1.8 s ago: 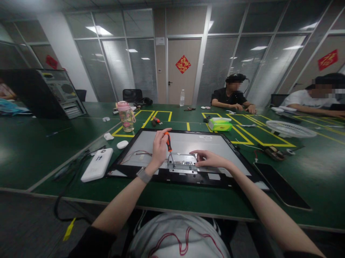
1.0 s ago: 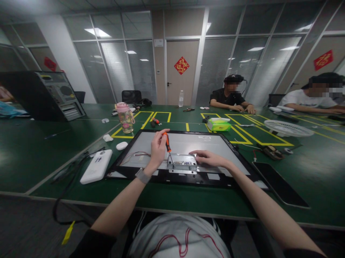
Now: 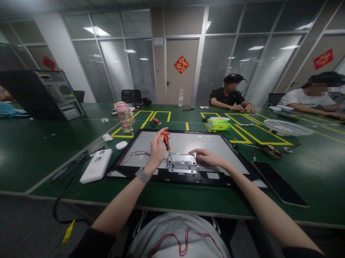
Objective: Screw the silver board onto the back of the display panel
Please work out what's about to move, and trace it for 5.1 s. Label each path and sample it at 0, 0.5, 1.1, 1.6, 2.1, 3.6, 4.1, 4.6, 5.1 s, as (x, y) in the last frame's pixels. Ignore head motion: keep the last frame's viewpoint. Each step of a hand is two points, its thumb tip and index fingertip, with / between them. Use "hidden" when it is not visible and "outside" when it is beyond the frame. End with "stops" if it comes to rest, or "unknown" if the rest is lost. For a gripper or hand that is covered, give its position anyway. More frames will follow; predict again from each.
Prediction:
orange and black screwdriver: (168, 146) (170, 147) (166, 140) (159, 137) (160, 137) (163, 140) stops
left hand: (162, 134)/(168, 129) (173, 138)/(173, 132) (161, 130)/(159, 126) (153, 128)/(151, 124) (154, 128)/(152, 125) (160, 130)/(159, 126) stops
right hand: (197, 157)/(189, 155) (198, 159)/(188, 154) (194, 152)/(189, 151) (178, 167)/(175, 169) (174, 166)/(175, 168) (175, 168)/(173, 167) (173, 167)/(172, 167) (171, 168)/(171, 167) (173, 167)/(174, 167)

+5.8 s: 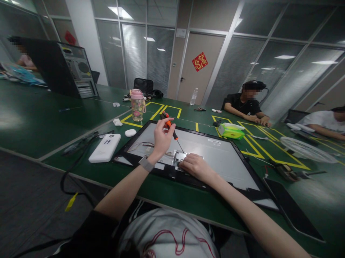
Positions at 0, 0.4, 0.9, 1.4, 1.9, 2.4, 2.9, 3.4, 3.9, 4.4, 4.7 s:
orange and black screwdriver: (175, 135) (174, 136) (175, 136) (178, 140) (179, 142) (181, 145) (182, 145) stops
left hand: (174, 125)/(174, 120) (174, 125)/(174, 120) (175, 126)/(175, 121) (180, 130)/(181, 126) (182, 132)/(184, 128) (185, 136)/(188, 131) (186, 137)/(189, 132) (190, 142)/(194, 131) (190, 140)/(192, 136) (190, 139)/(193, 133) (187, 137)/(193, 131)
right hand: (180, 165)/(181, 167) (183, 166)/(184, 169) (181, 166)/(182, 168) (183, 167)/(182, 167) (183, 166)/(183, 168) (183, 166)/(183, 168) (183, 166)/(183, 168) (184, 165)/(183, 166) (200, 146)/(198, 147) (201, 153)/(198, 148) (201, 153)/(198, 149)

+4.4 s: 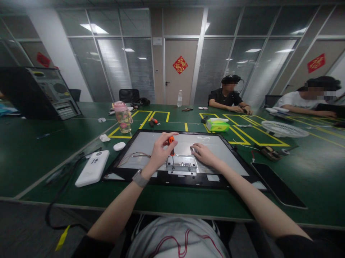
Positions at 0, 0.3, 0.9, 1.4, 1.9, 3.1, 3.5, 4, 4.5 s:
orange and black screwdriver: (172, 149) (172, 148) (168, 146) (167, 146) (169, 147) (165, 145) (165, 145) (168, 146) (169, 146)
left hand: (176, 141)/(178, 135) (173, 140)/(178, 133) (170, 138)/(169, 129) (170, 139)/(171, 129) (173, 141)/(174, 132) (167, 136)/(167, 127) (168, 136)/(168, 127) (172, 140)/(173, 131) (172, 140)/(173, 132)
right hand: (192, 152)/(190, 148) (192, 152)/(190, 148) (182, 159)/(180, 159) (176, 170)/(173, 169) (176, 172)/(177, 171) (174, 168)/(174, 169) (174, 168)/(175, 170) (175, 169)/(174, 170) (177, 167)/(175, 169)

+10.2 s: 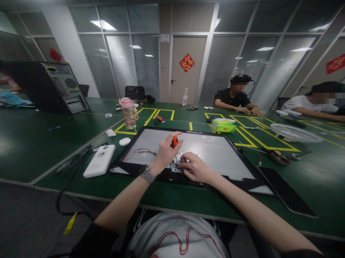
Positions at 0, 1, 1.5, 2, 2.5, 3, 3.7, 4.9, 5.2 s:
left hand: (181, 141)/(181, 134) (175, 134)/(179, 132) (174, 134)/(178, 133) (177, 136)/(180, 132) (177, 136)/(180, 132) (175, 135)/(179, 134) stops
right hand: (184, 168)/(178, 168) (199, 153)/(195, 150) (199, 152)/(196, 153) stops

